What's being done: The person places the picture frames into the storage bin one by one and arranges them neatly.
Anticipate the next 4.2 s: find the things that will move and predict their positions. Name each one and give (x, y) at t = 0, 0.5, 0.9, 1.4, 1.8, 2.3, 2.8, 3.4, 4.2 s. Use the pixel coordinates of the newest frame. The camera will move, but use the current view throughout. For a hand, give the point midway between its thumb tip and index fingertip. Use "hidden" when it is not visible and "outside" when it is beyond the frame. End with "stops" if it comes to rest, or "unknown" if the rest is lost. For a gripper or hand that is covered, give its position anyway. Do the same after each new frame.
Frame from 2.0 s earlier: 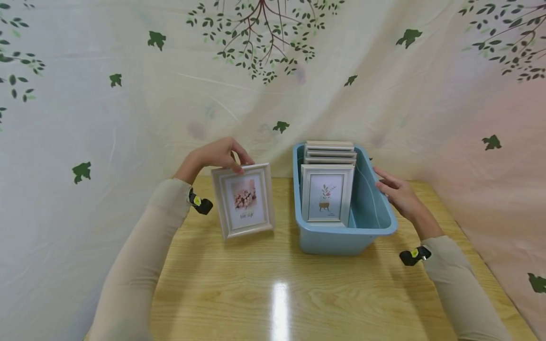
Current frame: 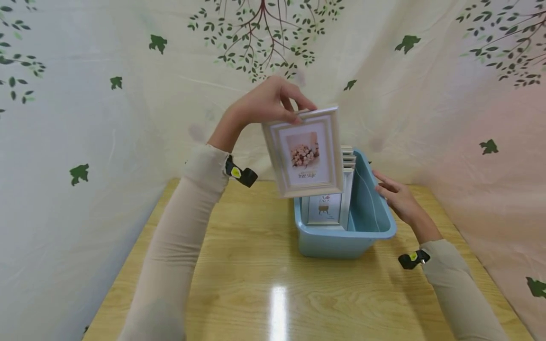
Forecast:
white picture frame with pink flower print: (304, 153) (326, 160) (332, 176) (331, 189) (330, 197) (329, 205) stops
left hand: (307, 116) (329, 125) (339, 142) (341, 159) (342, 169) (339, 178) (338, 183) (338, 182) (334, 178)

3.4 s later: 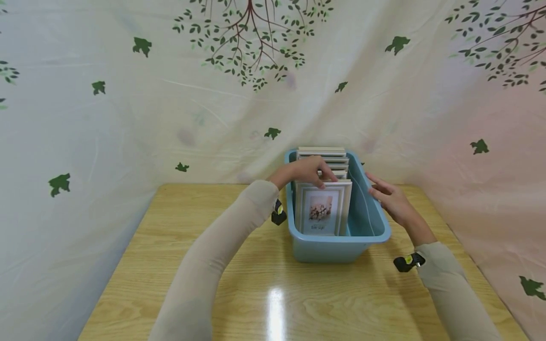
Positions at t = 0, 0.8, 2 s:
left hand: (331, 185) (327, 181) (287, 161)

